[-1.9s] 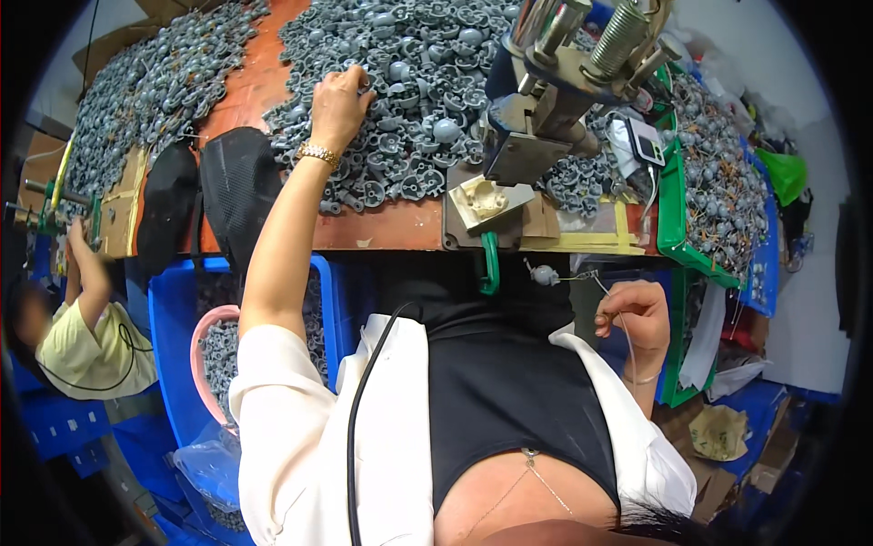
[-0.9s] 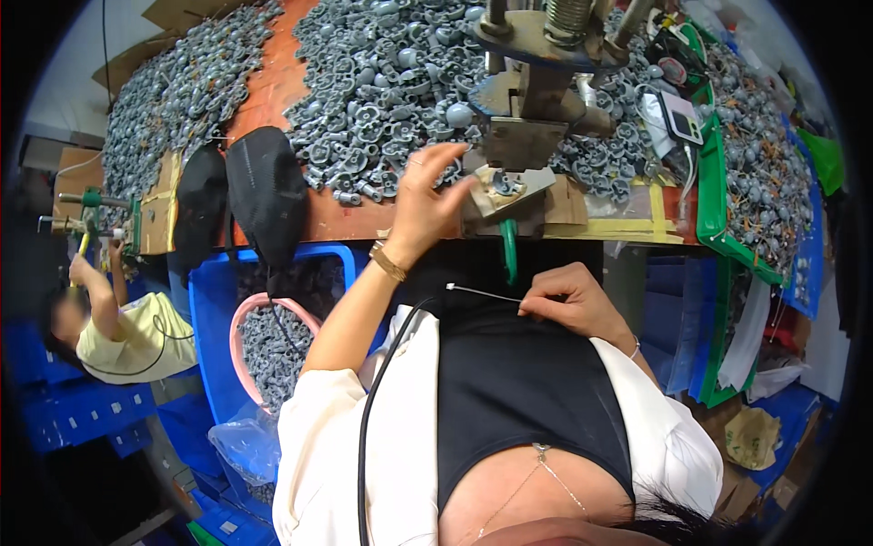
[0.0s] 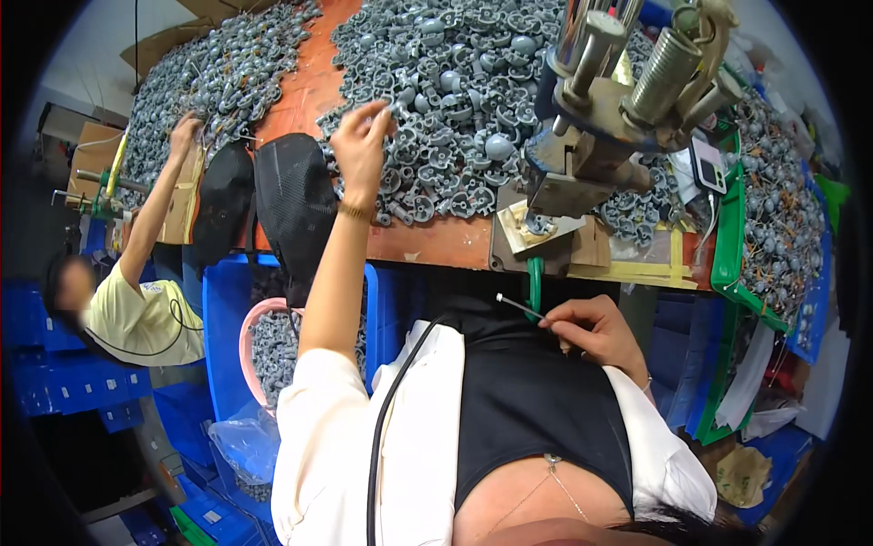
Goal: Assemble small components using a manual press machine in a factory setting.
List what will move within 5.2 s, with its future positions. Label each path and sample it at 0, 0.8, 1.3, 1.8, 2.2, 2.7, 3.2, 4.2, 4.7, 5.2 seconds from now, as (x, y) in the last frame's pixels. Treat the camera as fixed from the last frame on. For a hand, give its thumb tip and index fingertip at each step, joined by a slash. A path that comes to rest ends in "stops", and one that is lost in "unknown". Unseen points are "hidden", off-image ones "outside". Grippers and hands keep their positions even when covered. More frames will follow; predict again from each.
press lever with red knob: (621, 71) (621, 71) (621, 71) hidden hidden hidden hidden (742, 186) (658, 104) (658, 104)
wired gray component with white connector: (537, 315) (546, 289) (552, 309) (550, 297) (519, 280) (502, 301) (542, 245) (470, 296) (521, 335) hidden
gray plastic lower shell: (537, 224) (537, 224) (537, 224) (537, 224) (537, 224) (537, 224) (537, 224) (535, 265) (533, 292) hidden
gray plastic upper shell: (393, 111) (509, 255) (537, 290) (551, 291) (557, 284) (531, 297) (544, 229) (507, 277) (523, 315) hidden
left hand: (390, 112)/(389, 104) (501, 262)/(506, 241) (526, 294)/(534, 278) (539, 300)/(561, 266) (468, 267)/(488, 242) (534, 313)/(535, 287) (544, 241)/(538, 226) (513, 284)/(513, 276) (534, 349)/(522, 350) (278, 115)/(283, 112)
right hand: (558, 325)/(549, 326) (560, 299)/(567, 305) (560, 316)/(566, 319) (568, 277)/(556, 277) (569, 282)/(567, 274) (537, 294)/(538, 285) (555, 248)/(562, 249) (755, 273)/(774, 219) (748, 271)/(750, 253) (773, 274)/(773, 264)

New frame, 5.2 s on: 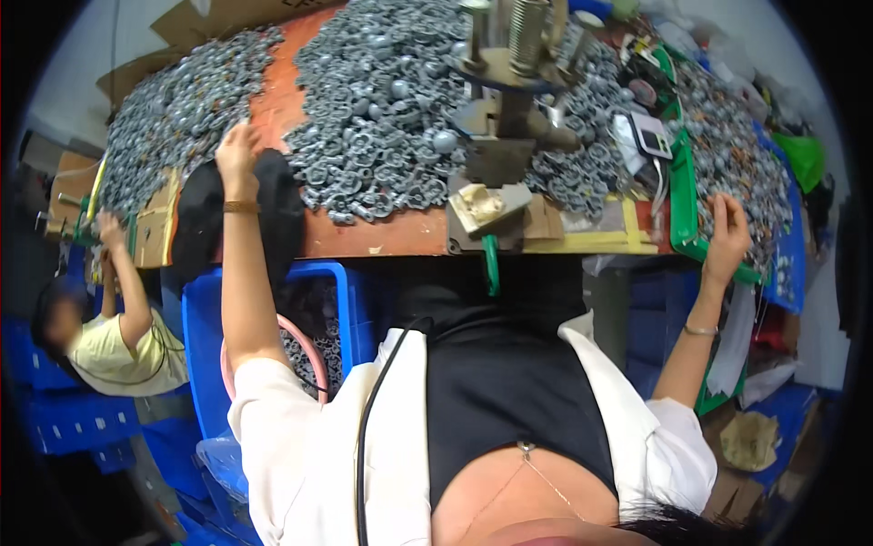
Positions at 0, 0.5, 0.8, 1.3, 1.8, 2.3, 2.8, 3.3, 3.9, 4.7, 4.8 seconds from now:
wired gray component with white connector: hidden hidden hidden (722, 165) (775, 154) (740, 131) (570, 247) (492, 204) (490, 212) (485, 202) (484, 204)
gray plastic lower shell: hidden hidden (387, 90) (393, 86) (469, 175) (485, 191) stops
gray plastic upper shell: hidden hidden hidden hidden hidden hidden (369, 127) (458, 183) (503, 194) (480, 190) (481, 189)
left hand: (246, 125)/(250, 123) (387, 99)/(378, 85) (396, 91)/(383, 89) (390, 92)/(390, 85) (481, 182)/(471, 168) (477, 200)/(483, 188) (381, 125)/(380, 118) (443, 182)/(448, 171) (490, 208)/(497, 194) (477, 204)/(474, 190) (479, 200)/(475, 187)
right hand: (720, 197)/(719, 189) (710, 162)/(710, 161) (735, 138)/(739, 135) (727, 172)/(733, 183) (763, 140)/(766, 133) (751, 136)/(754, 105) (577, 242)/(565, 232) (504, 214)/(510, 216) (511, 204)/(504, 212) (497, 201)/(503, 195) (497, 203)/(504, 200)

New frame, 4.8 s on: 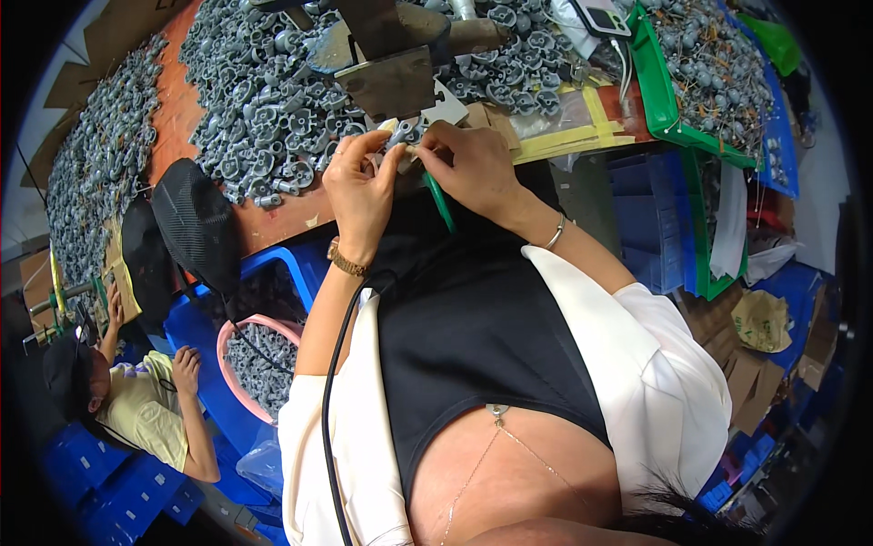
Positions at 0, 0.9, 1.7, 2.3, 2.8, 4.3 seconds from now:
press lever with red knob: (464, 8) (563, 184) outside stops
gray plastic upper shell: (400, 135) (427, 132) hidden hidden hidden hidden
gray plastic lower shell: hidden hidden hidden hidden (287, 94) (406, 131)
left hand: (401, 149)/(391, 134) (424, 143)/(415, 125) (84, 169)/(97, 156) (272, 114)/(269, 100) (295, 98)/(283, 88) (290, 102)/(278, 104)
right hand: (424, 148)/(433, 141) (557, 250)/(598, 214) outside (745, 21)/(742, 12) (732, 14)/(725, 6) (509, 202)/(494, 207)

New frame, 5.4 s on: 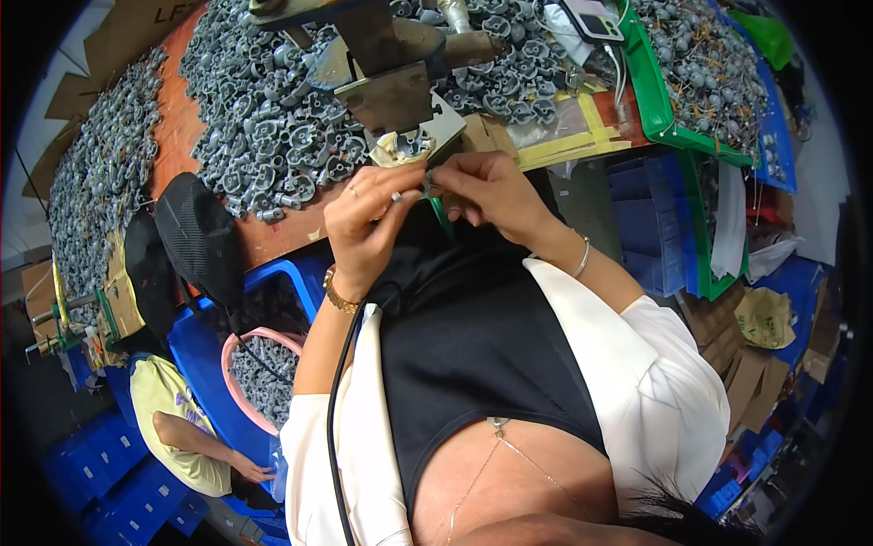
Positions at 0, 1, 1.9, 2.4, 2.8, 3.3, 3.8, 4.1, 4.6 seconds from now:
press lever with red knob: (454, 15) (454, 15) (529, 193) (462, 12) stops
wired gray component with white connector: (420, 191) (411, 163) (411, 156) (464, 198) hidden hidden hidden hidden hidden
gray plastic lower shell: (411, 145) (411, 145) (419, 170) (425, 186) hidden hidden hidden hidden hidden
gray plastic upper shell: (428, 182) (403, 145) (415, 139) (418, 183) hidden hidden hidden hidden hidden
wired gray component with white connector: hidden hidden hidden hidden hidden hidden (704, 102) (562, 206) (498, 207)
gray plastic lower shell: hidden hidden hidden hidden hidden (230, 106) (399, 148) stops
left hand: (417, 198)/(421, 174) (400, 160)/(393, 146) (419, 154)/(416, 142) (389, 212)/(407, 228) (143, 136)/(137, 134) (234, 111)/(235, 101) (417, 154)/(397, 139) (356, 137)/(346, 115) (237, 96)/(237, 86)
right hand: (440, 179)/(444, 191) (421, 162)/(433, 158) (537, 249)/(578, 212) outside unknown

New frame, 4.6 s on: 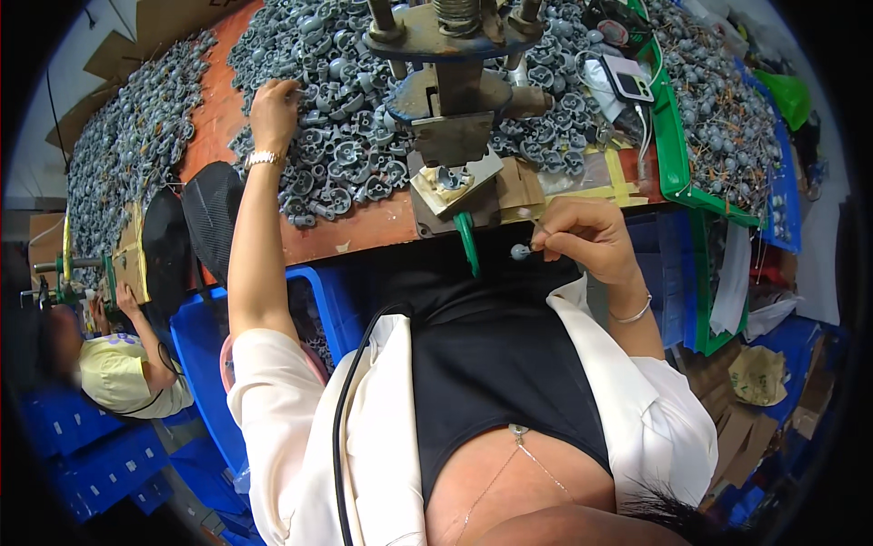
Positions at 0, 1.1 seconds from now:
wired gray component with white connector: (537, 240) (464, 227)
gray plastic upper shell: (296, 93) (474, 217)
left hand: (297, 92)/(299, 82) (449, 223)/(459, 210)
right hand: (548, 241)/(545, 241) (479, 195)/(469, 207)

